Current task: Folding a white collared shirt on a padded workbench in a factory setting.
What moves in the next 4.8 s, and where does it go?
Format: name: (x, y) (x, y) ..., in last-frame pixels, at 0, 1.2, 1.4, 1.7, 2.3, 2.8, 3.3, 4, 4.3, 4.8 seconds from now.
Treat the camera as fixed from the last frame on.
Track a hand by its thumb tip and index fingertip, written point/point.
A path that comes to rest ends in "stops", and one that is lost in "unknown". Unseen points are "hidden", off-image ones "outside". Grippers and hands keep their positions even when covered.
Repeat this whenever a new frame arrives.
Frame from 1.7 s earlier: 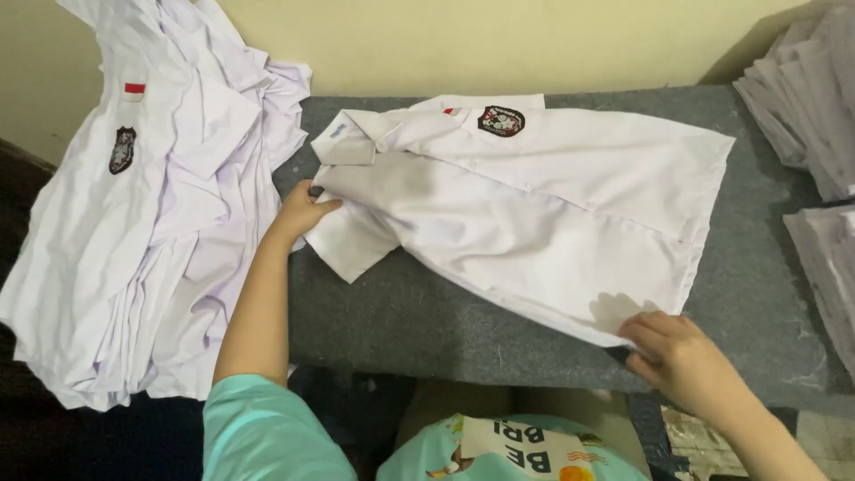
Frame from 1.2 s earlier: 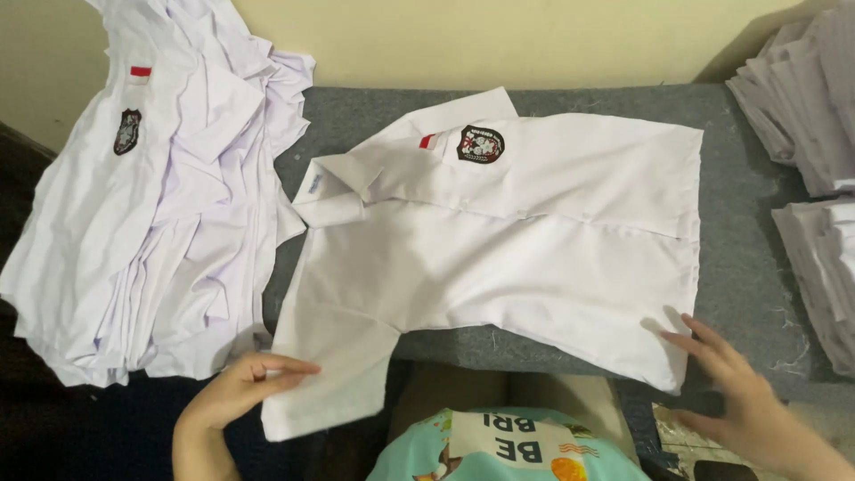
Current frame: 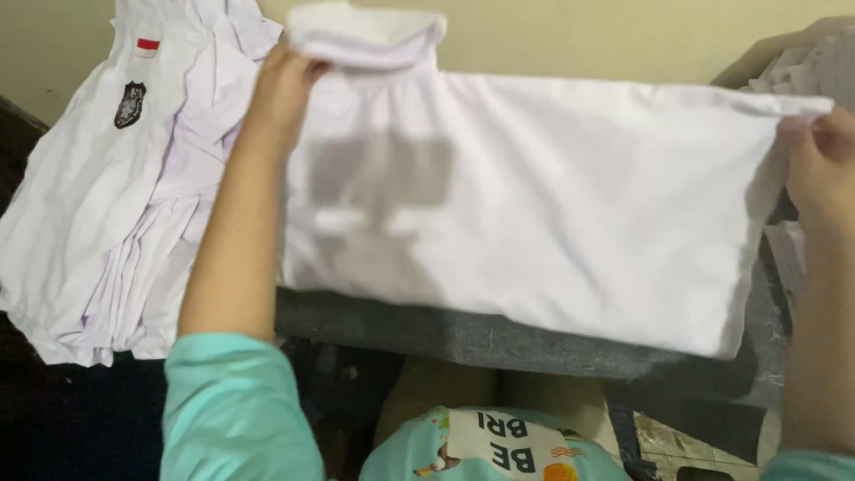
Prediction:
white collared shirt with chest badge: (534, 200) (529, 202) (525, 219) (525, 228) (524, 238) (529, 248) (524, 215) (521, 209) (525, 217) (527, 218)
left hand: (322, 59)/(330, 34) (321, 204)/(324, 192) (330, 276)/(332, 273) (326, 331)/(329, 330) (372, 165)/(356, 163) (398, 98)/(381, 103) (396, 111)/(361, 81) (335, 271)/(326, 291) (342, 300)/(325, 298) (346, 256)/(333, 242)
right hand: (791, 117)/(789, 122) (784, 260)/(778, 274) (718, 314)/(752, 346) (737, 334)/(751, 352) (717, 207)/(723, 217) (691, 136)/(708, 137) (684, 133)/(708, 120) (732, 321)/(750, 356) (731, 339)/(758, 356) (665, 280)/(667, 281)

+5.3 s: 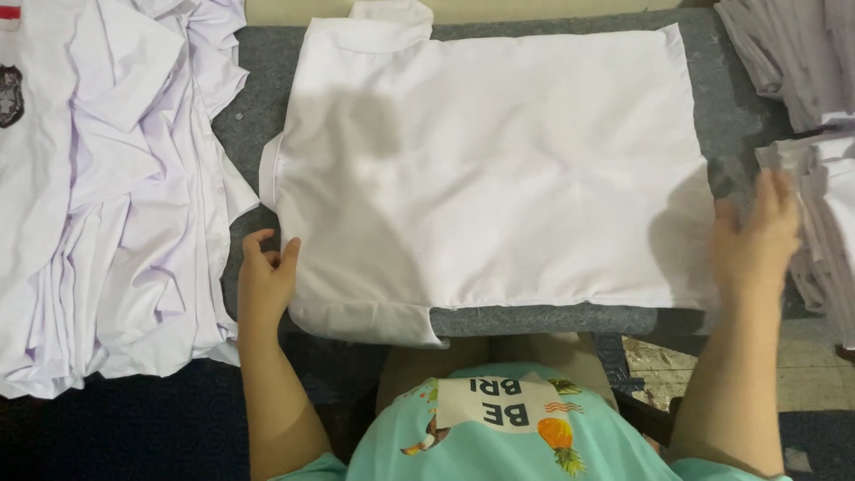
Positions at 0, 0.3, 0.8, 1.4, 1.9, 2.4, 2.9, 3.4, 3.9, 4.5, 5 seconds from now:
left hand: (294, 241)/(272, 235) (292, 243)/(274, 226) (291, 248)/(262, 226) (400, 133)/(384, 112) (467, 91)/(450, 67) (353, 81)/(320, 67) (477, 77)/(456, 51) (384, 76)/(358, 51) (357, 88)/(343, 65) (371, 223)/(349, 184) (414, 282)/(384, 226)
right hand: (730, 203)/(769, 172) (500, 232)/(500, 194) (702, 164)/(759, 161) (585, 99)/(603, 73) (471, 94)/(472, 62) (656, 52)/(677, 34) (482, 78)/(480, 57) (682, 37)/(714, 27) (518, 77)/(526, 52) (574, 152)/(597, 103) (431, 272)/(414, 253)

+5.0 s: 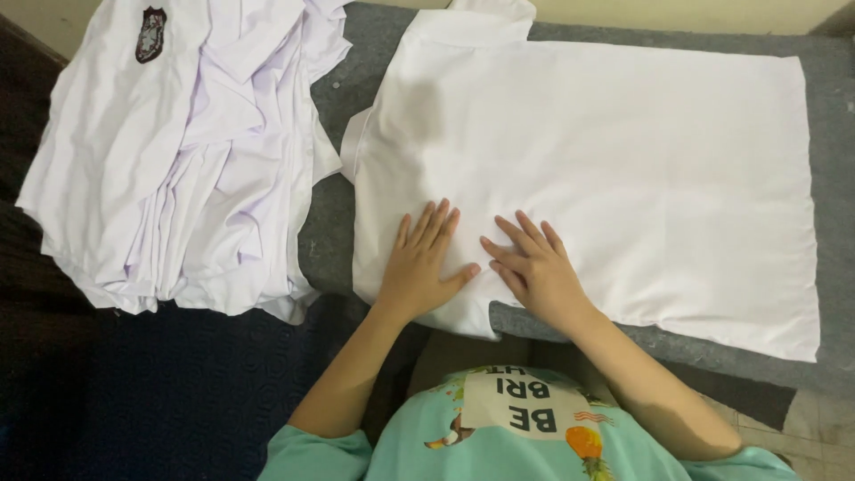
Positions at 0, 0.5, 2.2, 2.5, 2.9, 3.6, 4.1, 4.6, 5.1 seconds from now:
white collared shirt with chest badge: (577, 184) (577, 180) (568, 178) (580, 139) (580, 136) (577, 151) (577, 151) (577, 183) (577, 190)
left hand: (479, 273)/(458, 213) (408, 236)/(396, 210) (373, 283)/(378, 285) (383, 92)/(417, 100) (376, 168)/(358, 197) (361, 196)/(366, 199) (353, 198)/(355, 204) (354, 239)/(356, 246) (368, 209)/(358, 235)
right hand: (496, 267)/(483, 245) (688, 232)/(686, 229) unknown

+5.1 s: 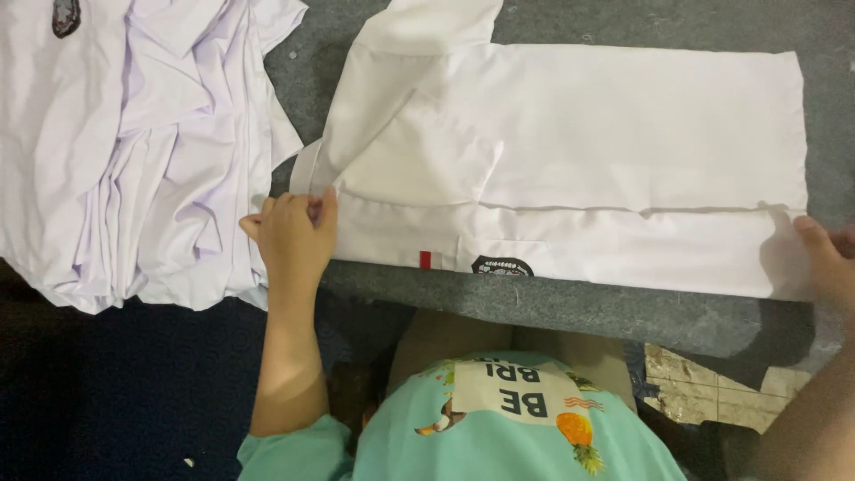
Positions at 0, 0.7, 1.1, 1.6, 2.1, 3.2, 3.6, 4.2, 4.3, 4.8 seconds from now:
left hand: (331, 193)/(323, 221) (346, 158)/(349, 162) (334, 205)/(309, 198) (321, 234)/(307, 227) (386, 239)/(378, 223) (397, 244)/(381, 203) (493, 254)/(493, 210) (365, 196)/(335, 169) (354, 172)/(333, 162) (346, 165)/(346, 182)
right hand: (796, 218)/(799, 245) (787, 213)/(801, 222) (807, 259)/(819, 275) (780, 291)/(811, 302) unknown

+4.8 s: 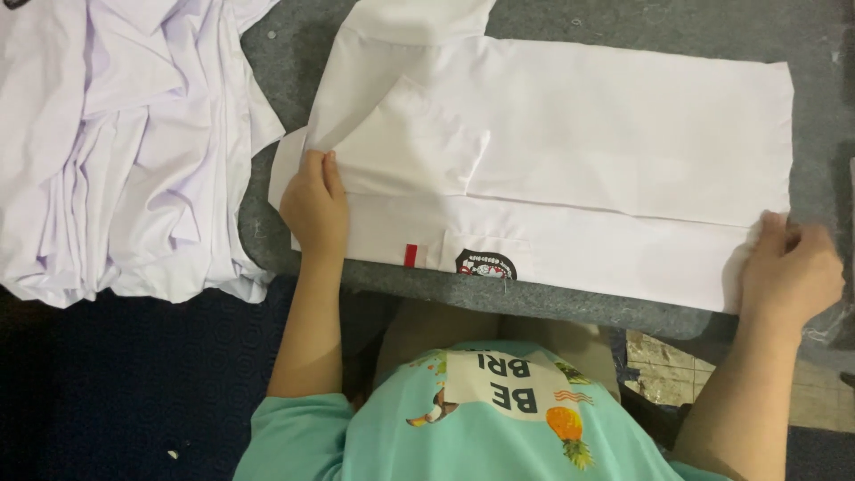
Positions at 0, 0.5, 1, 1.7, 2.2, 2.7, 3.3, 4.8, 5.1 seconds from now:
white collared shirt with chest badge: (541, 163) (542, 166) (531, 165) (531, 165) (536, 157) (531, 155) stops
left hand: (328, 156)/(329, 173) (426, 235)/(419, 209) (378, 219)/(380, 206) (344, 191)/(351, 175) (349, 177)/(348, 143) (368, 211)/(350, 150) (313, 209)/(303, 193) (309, 193)/(309, 190) (315, 175)/(312, 165)
right hand: (778, 214)/(784, 245) (609, 148)/(614, 133) (454, 141)/(464, 122) (462, 228)/(468, 214) (462, 214)/(465, 190) (461, 219)/(458, 188) (436, 222)/(438, 191) (390, 263)/(383, 209) (389, 263)/(382, 209)

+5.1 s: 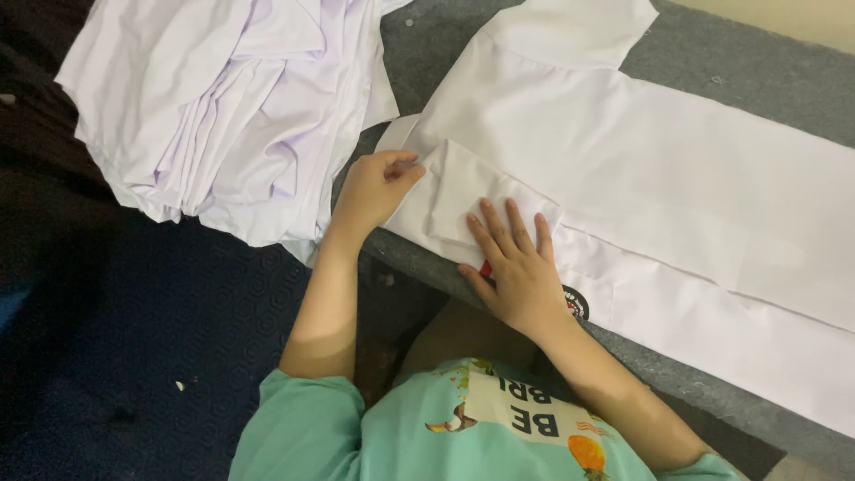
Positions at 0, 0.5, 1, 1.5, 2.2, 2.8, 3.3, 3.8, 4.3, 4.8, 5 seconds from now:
white collared shirt with chest badge: (635, 207) (646, 211) (645, 213) (643, 213) (614, 203) (612, 203) (620, 209) (648, 219) (641, 216) stops
left hand: (419, 167)/(415, 157) (428, 161)/(424, 155) (433, 157)/(433, 140) (396, 207)/(385, 205) (393, 208)/(388, 207) (391, 209)/(370, 192) (391, 210)/(383, 198) (473, 219)/(484, 181) (446, 176)/(421, 147) (428, 157)/(420, 163) (427, 156)/(420, 165)
right hand: (463, 269)/(471, 216) (461, 268)/(471, 216) (461, 269)/(470, 216) (476, 172)/(474, 149) (443, 134)/(455, 140) (452, 151)/(463, 148) (423, 240)/(437, 191) (609, 296)/(629, 253) outside outside outside

